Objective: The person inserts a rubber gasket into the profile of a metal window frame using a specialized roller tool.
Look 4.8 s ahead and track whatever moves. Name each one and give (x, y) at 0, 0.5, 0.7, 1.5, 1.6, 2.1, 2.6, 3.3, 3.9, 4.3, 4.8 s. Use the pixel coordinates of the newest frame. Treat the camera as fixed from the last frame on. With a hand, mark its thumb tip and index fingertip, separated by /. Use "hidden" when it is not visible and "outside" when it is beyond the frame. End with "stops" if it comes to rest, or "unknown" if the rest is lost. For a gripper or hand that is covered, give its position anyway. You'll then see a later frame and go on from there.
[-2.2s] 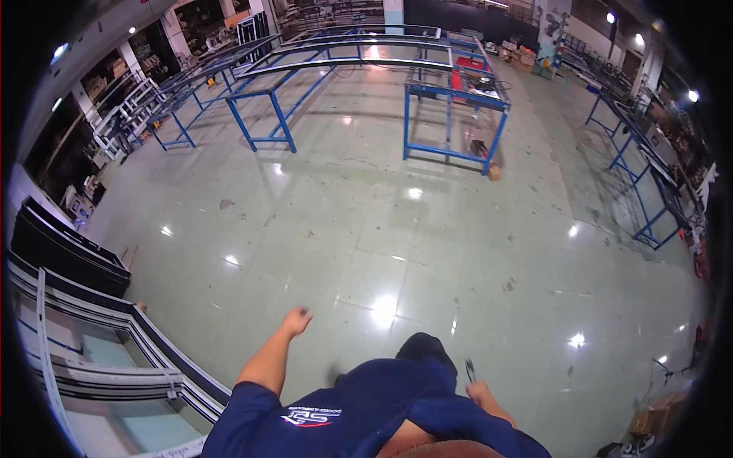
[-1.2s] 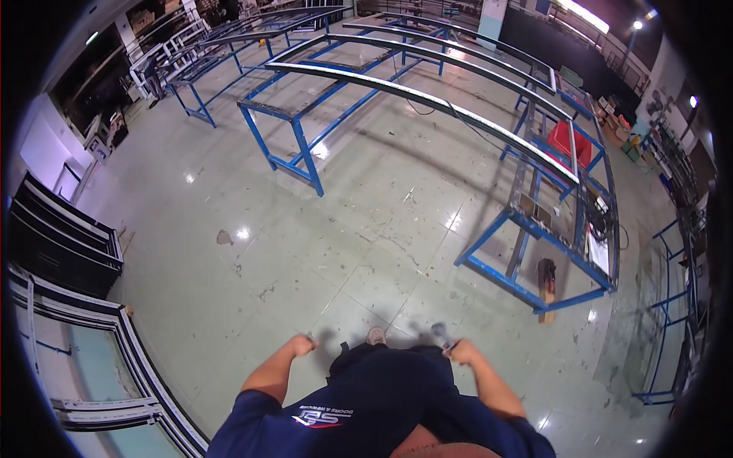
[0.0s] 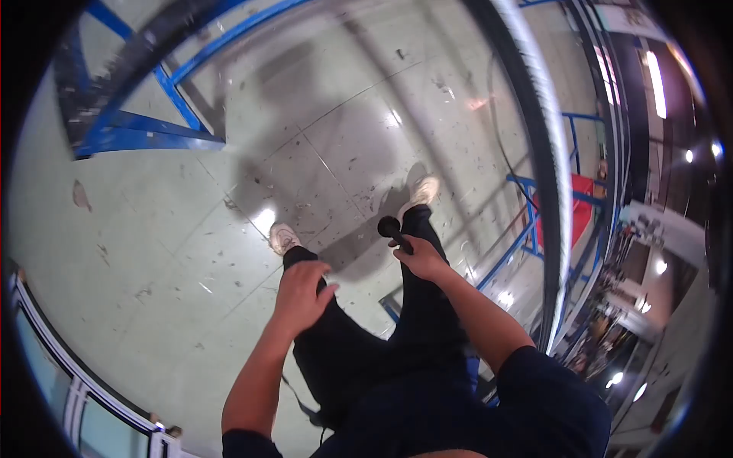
black gasket roller tool: (397, 236) (404, 159) (425, 135) (446, 120) (449, 116) (515, 79) outside outside hidden hidden hidden
long black rubber gasket: (549, 236) (549, 236) (549, 236) (549, 236) (549, 236) (549, 236) (549, 236) outside outside stops
left hand: (335, 289)/(327, 274) (369, 231)/(366, 223) (383, 212)/(383, 206) outside outside outside outside outside outside outside outside
right hand: (396, 253)/(394, 246) (396, 171)/(392, 170) (413, 149)/(407, 149) (440, 123)/(437, 125) (445, 118)/(441, 118) (514, 80)/(508, 80) outside outside unknown

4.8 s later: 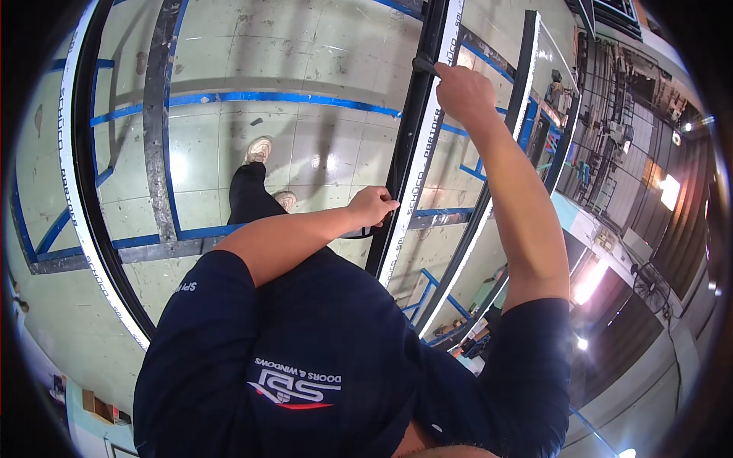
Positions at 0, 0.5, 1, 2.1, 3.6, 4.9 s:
black gasket roller tool: (431, 69) (422, 84) (418, 105) (410, 129) (396, 192) (380, 254)
long black rubber gasket: (376, 226) (376, 225) (380, 221) (377, 228) (356, 243) (354, 272)
left hand: (397, 203)/(390, 208) (400, 204)/(393, 209) (399, 203)/(393, 207) (396, 202)/(389, 207) (371, 254)/(366, 256) (370, 286)/(362, 287)
right hand: (449, 82)/(443, 74) (440, 95)/(436, 95) (431, 124)/(429, 117) (419, 152)/(420, 139) (399, 209)/(401, 205) (384, 271)/(387, 255)

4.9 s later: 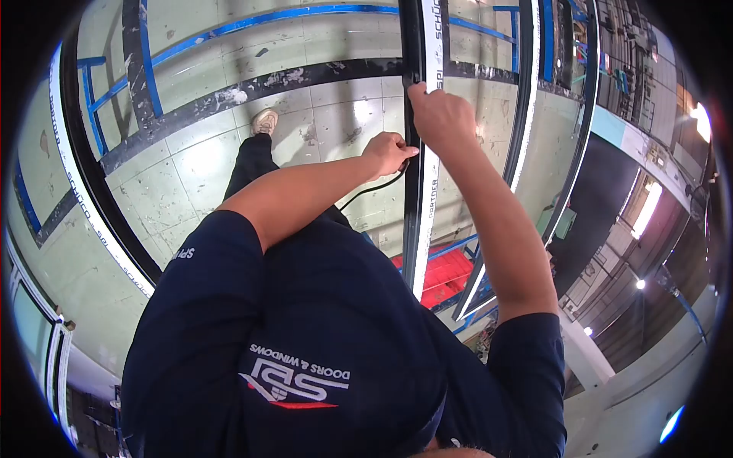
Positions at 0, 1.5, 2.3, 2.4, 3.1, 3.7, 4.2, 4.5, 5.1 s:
black gasket roller tool: (415, 84) (417, 308) (358, 301) (368, 277) (393, 246) (404, 240) (412, 240) (411, 241) (407, 252)
long black rubber gasket: (400, 174) (404, 280) (384, 287) (398, 298) (410, 290) stops
left hand: (415, 151)/(406, 157) (404, 280)/(407, 270) (380, 285)/(379, 279) (393, 297)/(392, 292) (408, 302)/(406, 302) (410, 298)/(404, 297) stops
right hand: (426, 105)/(424, 87) (406, 315)/(415, 310) (359, 304)/(356, 293) (368, 282)/(365, 272) (395, 247)/(391, 239) (406, 240)/(404, 230) (415, 237)/(412, 228) (412, 240)/(411, 233) (413, 248)/(410, 238)

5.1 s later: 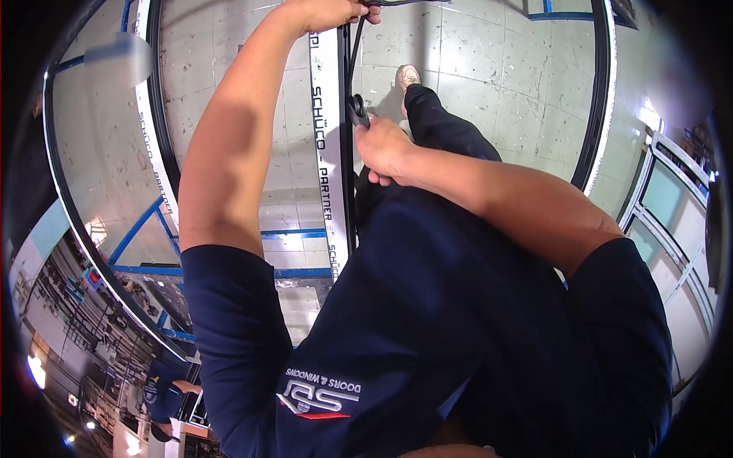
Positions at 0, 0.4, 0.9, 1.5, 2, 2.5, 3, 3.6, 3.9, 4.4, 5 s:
black gasket roller tool: (362, 118) (364, 117) (368, 86) (404, 87) (388, 76) (382, 70) outside outside stops
long black rubber gasket: (362, 23) (373, 20) (371, 11) (392, 71) (351, 105) (360, 98) (346, 6) outside outside (346, 15) (338, 138)
left hand: (364, 10)/(375, 14) (371, 12)/(381, 16) (368, 18)/(373, 14) (393, 57)/(385, 45) (374, 136)/(379, 129) (347, 124)/(350, 117) (341, 124)/(335, 116) (347, 147)/(342, 127) (350, 170)/(339, 155) (355, 209)/(341, 189) (356, 252)/(345, 229)
right hand: (358, 137)/(362, 151) (361, 124)/(368, 146) (369, 101)/(373, 113) (382, 100)/(383, 100) (408, 83)/(390, 71) (405, 71)/(386, 71) outside outside outside outside outside

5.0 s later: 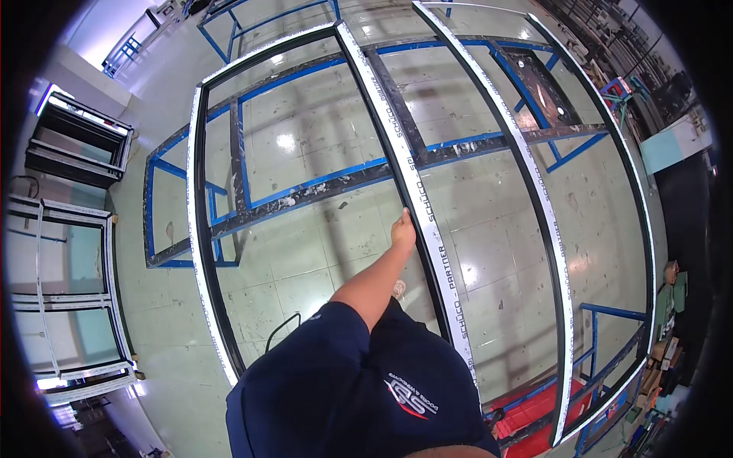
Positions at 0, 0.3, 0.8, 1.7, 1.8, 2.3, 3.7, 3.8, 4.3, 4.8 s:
long black rubber gasket: (435, 292) (437, 303) (457, 391) (378, 130) (376, 123) (377, 121) (363, 98) stops
left hand: (404, 209)/(413, 219) (405, 207)/(410, 221) (428, 291)/(432, 293) (342, 68)/(340, 74) (343, 63)/(340, 68) (348, 63)/(346, 68) (335, 39)/(337, 42) stops
right hand: (475, 424)/(481, 421) (485, 417)/(484, 419) (479, 423)/(479, 423) (495, 344)/(497, 348) (498, 329)/(500, 333) (508, 301)/(509, 308) (495, 290)/(495, 299) (493, 291)/(494, 301) (511, 295)/(512, 305) (526, 289)/(527, 300)

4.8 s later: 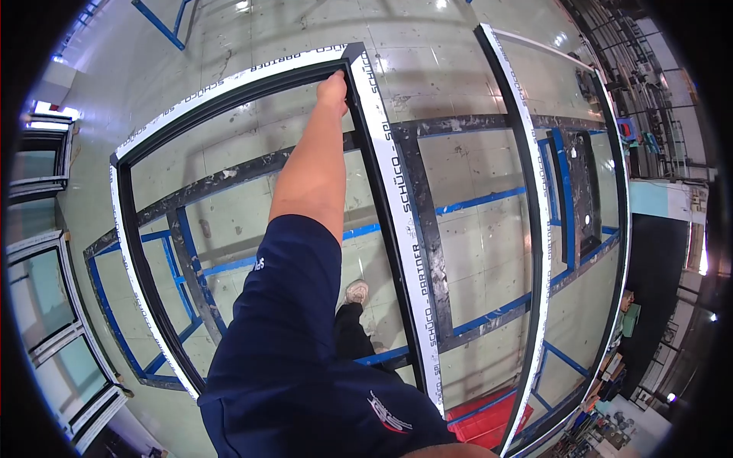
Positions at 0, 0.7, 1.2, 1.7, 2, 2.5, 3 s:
long black rubber gasket: (387, 235) (391, 237) (391, 258) (405, 310) (411, 319) (408, 314) (404, 313)
right hand: (494, 428)/(492, 431) (497, 430)/(495, 434) outside outside stops

